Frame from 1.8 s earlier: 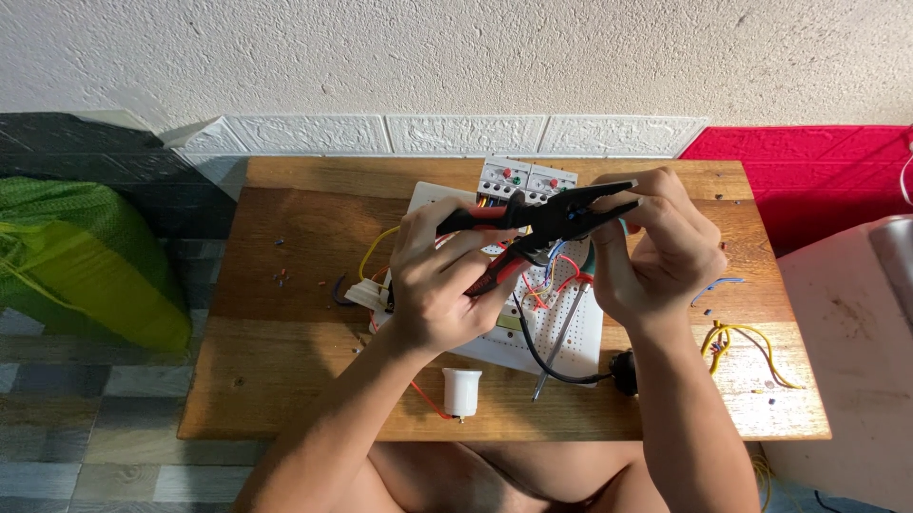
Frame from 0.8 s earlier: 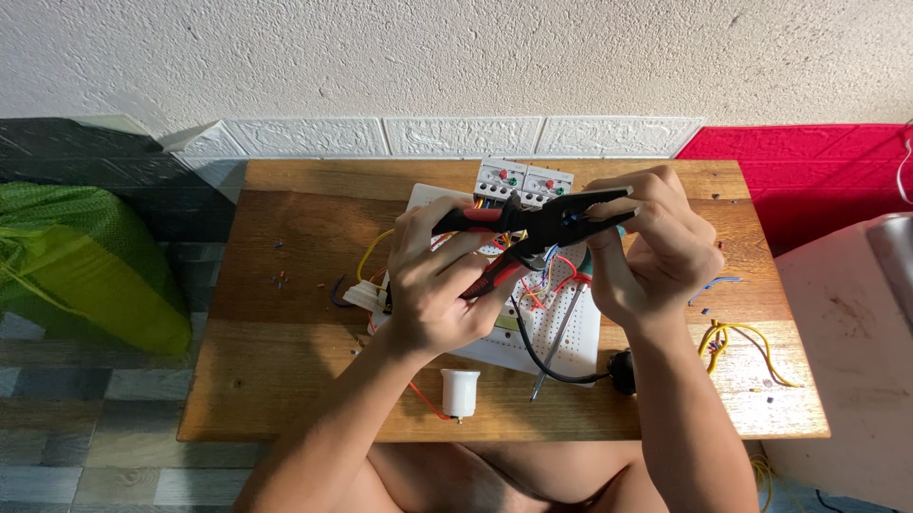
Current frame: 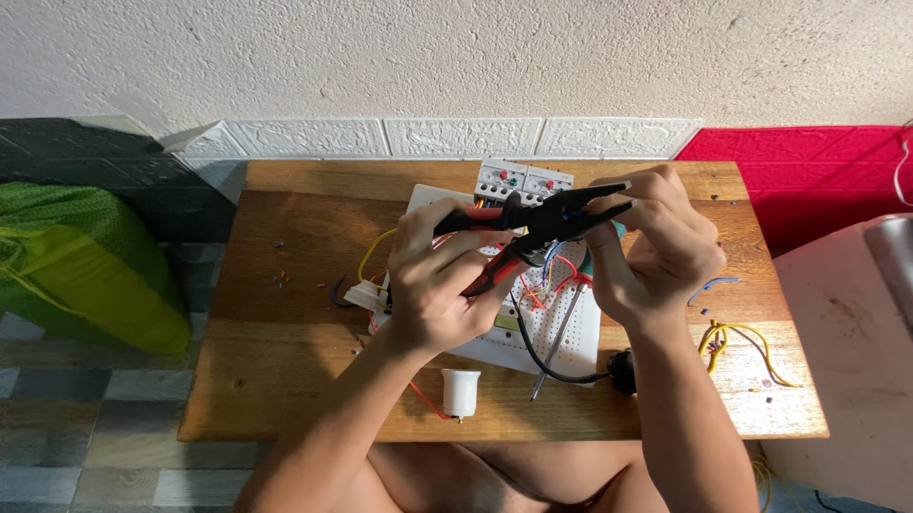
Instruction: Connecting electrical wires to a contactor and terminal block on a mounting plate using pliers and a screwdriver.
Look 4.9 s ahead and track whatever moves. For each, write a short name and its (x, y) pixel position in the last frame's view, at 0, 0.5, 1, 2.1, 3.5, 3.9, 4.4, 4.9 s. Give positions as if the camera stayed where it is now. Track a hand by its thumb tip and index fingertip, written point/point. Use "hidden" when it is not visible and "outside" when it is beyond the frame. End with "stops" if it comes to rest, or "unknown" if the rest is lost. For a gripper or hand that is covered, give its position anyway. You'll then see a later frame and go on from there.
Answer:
red and black pliers: (534, 224) (536, 226) (536, 226) (538, 228) (537, 223) (493, 202) (471, 182) (467, 181)
long blue wire: hidden hidden (575, 217) (574, 218) (571, 213) (584, 205) (521, 212) (557, 189)
left hand: (523, 249)/(496, 268) (524, 251)/(493, 271) (524, 248)/(494, 273) (512, 252)/(489, 272) (513, 251)/(491, 272) (502, 233)/(475, 263) (501, 240)/(494, 242) (489, 242)/(476, 249)
right hand: (577, 197)/(581, 219) (580, 195)/(582, 218) (572, 205)/(578, 226) (573, 200)/(569, 221) (576, 223)/(571, 233) (581, 207)/(573, 204) (538, 221)/(522, 211) (570, 197)/(555, 190)

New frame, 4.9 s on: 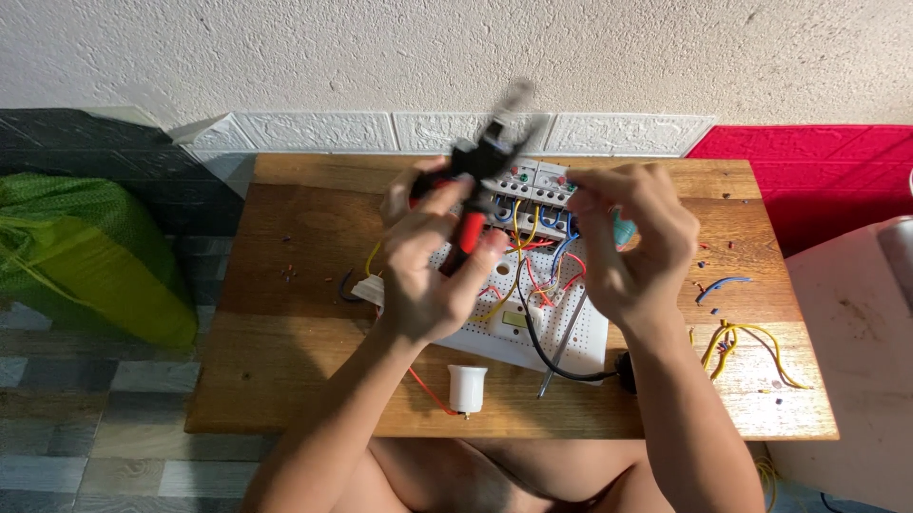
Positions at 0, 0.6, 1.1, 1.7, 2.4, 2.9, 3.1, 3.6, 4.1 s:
red and black pliers: (476, 174) (517, 204) (514, 200) (528, 211) (495, 187) (457, 175) (452, 170) (458, 170) (474, 181)
long blue wire: (568, 182) hidden hidden (597, 189) (591, 191) (577, 219) (577, 220) (587, 224) (593, 224)
left hand: (497, 235)/(484, 242) (524, 248)/(484, 267) (526, 243)/(487, 263) (536, 260)/(507, 273) (517, 254)/(492, 271) (486, 234)/(504, 237) (483, 231)/(495, 241) (486, 226)/(495, 243) (496, 229)/(503, 241)
right hand: (580, 190)/(566, 184) (614, 176)/(590, 181) (606, 178)/(590, 186) (622, 183)/(593, 189) (600, 186)/(588, 189) (531, 235)/(515, 232) (527, 238)/(511, 234) (526, 240)/(506, 240) (538, 222)/(526, 225)

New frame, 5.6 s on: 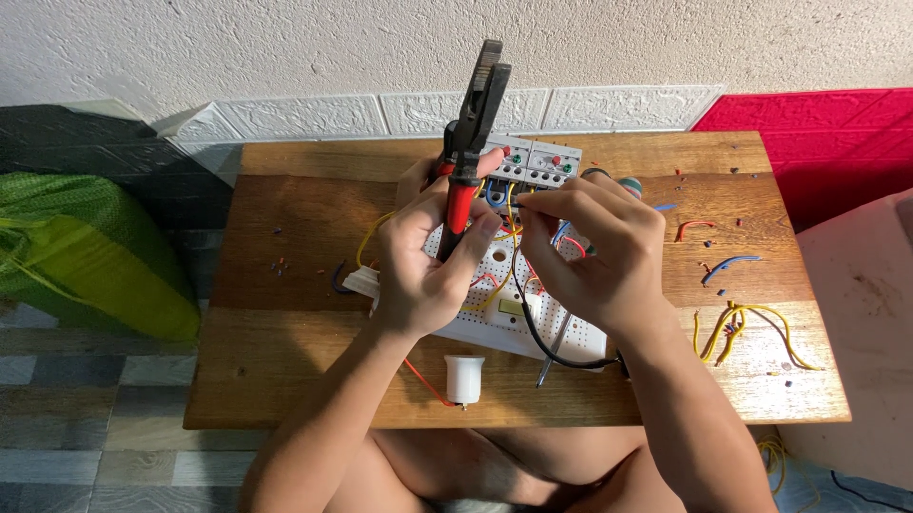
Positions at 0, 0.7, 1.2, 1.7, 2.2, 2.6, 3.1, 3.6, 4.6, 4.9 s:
long blue wire: (592, 207) (582, 213) (591, 210) (572, 218) (586, 216) (589, 216) (576, 217) stops
left hand: (491, 214)/(492, 227) (487, 212)/(492, 224) (491, 216)/(490, 225) (487, 211)/(491, 223) (493, 219)/(507, 213) (499, 220)/(502, 226) (492, 214)/(505, 182) (492, 217)/(499, 227) stops
right hand: (528, 206)/(522, 211) (517, 228)/(507, 231) (526, 208)/(517, 214) (511, 220)/(505, 217) (517, 233)/(507, 236) (517, 226)/(509, 234) (522, 210)/(513, 213) (523, 225)/(510, 229) (526, 216)/(518, 217) (524, 227)/(511, 229)

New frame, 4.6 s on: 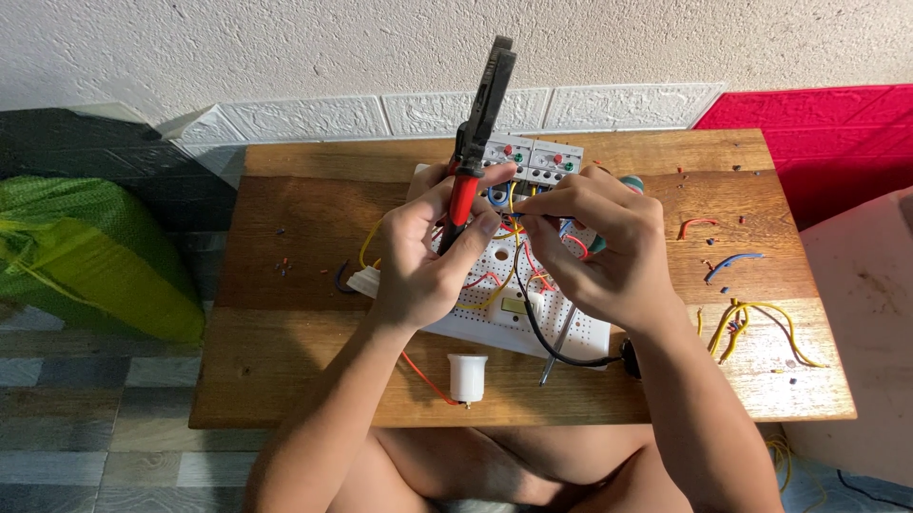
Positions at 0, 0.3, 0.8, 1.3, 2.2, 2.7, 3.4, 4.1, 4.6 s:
long blue wire: (575, 215) (571, 218) (592, 210) (575, 219) (579, 219) (593, 208) stops
left hand: (495, 213)/(499, 226) (490, 213)/(497, 223) (493, 217)/(501, 223) (492, 212)/(501, 224) (491, 213)/(495, 226) (498, 217)/(502, 227) (481, 208)/(500, 172) (483, 211)/(499, 178) (491, 217)/(497, 217)

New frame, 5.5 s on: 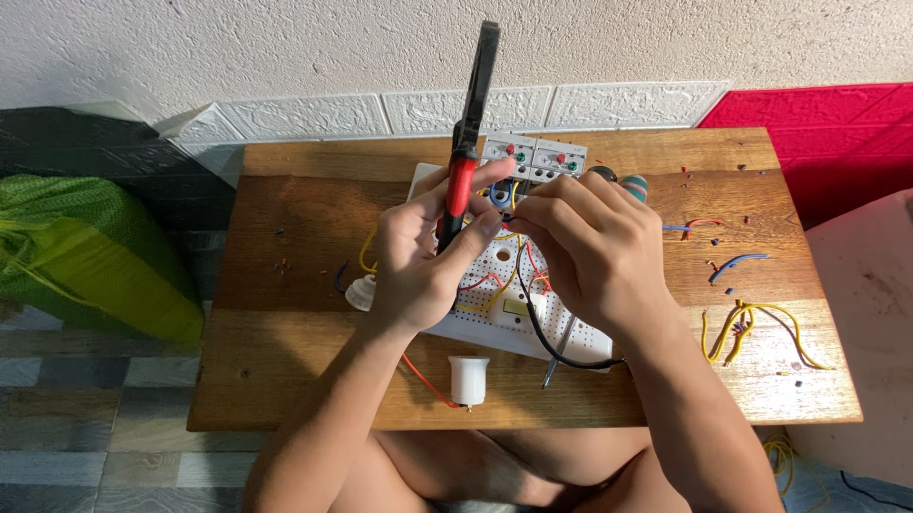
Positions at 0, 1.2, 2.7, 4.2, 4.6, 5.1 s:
red and black pliers: (465, 145) (465, 144) (456, 142) (452, 139) (463, 147) (495, 168)
long blue wire: (598, 224) (595, 219) (594, 227) (567, 174) (586, 174) (658, 190)
left hand: (495, 211)/(503, 171) (487, 209)/(502, 174) (479, 209)/(494, 218) (479, 207)/(489, 206) (494, 213)/(493, 221) (517, 242)/(508, 247)
right hand: (517, 218)/(519, 216) (516, 219)/(525, 218) (517, 222)/(514, 222) (556, 187)/(558, 165) (629, 155)/(594, 165) (553, 184)/(561, 180)

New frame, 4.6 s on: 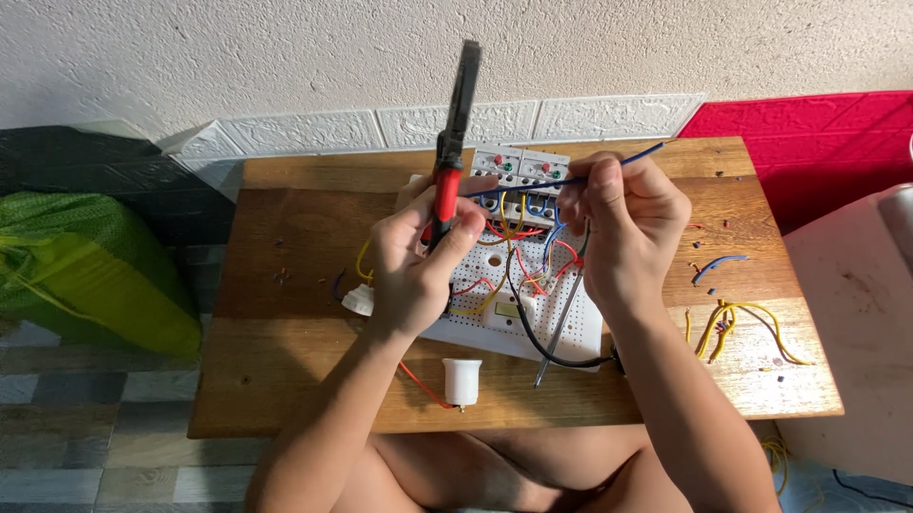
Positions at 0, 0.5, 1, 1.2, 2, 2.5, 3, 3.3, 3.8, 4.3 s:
red and black pliers: (449, 157) (479, 176) (513, 200) (511, 198) (513, 198) (509, 199) (517, 209) stops
long blue wire: (566, 181) (633, 194) (622, 167) (617, 166) (616, 168) (612, 172) (629, 185) (637, 187) (641, 192) (648, 196)
left hand: (480, 218)/(480, 226) (501, 245)/(494, 250) (516, 242)/(496, 247) (513, 239)/(495, 241) (511, 236)/(502, 235) (502, 231)/(490, 246) (507, 233)/(490, 245) (508, 233)/(490, 246) stops
right hand: (604, 162)/(573, 172) (535, 191)/(543, 187) (610, 164)/(600, 169) (600, 167)/(591, 171) (587, 174)/(586, 171) (583, 175)/(576, 175) (568, 189)/(565, 197) (569, 193)/(568, 202) stops

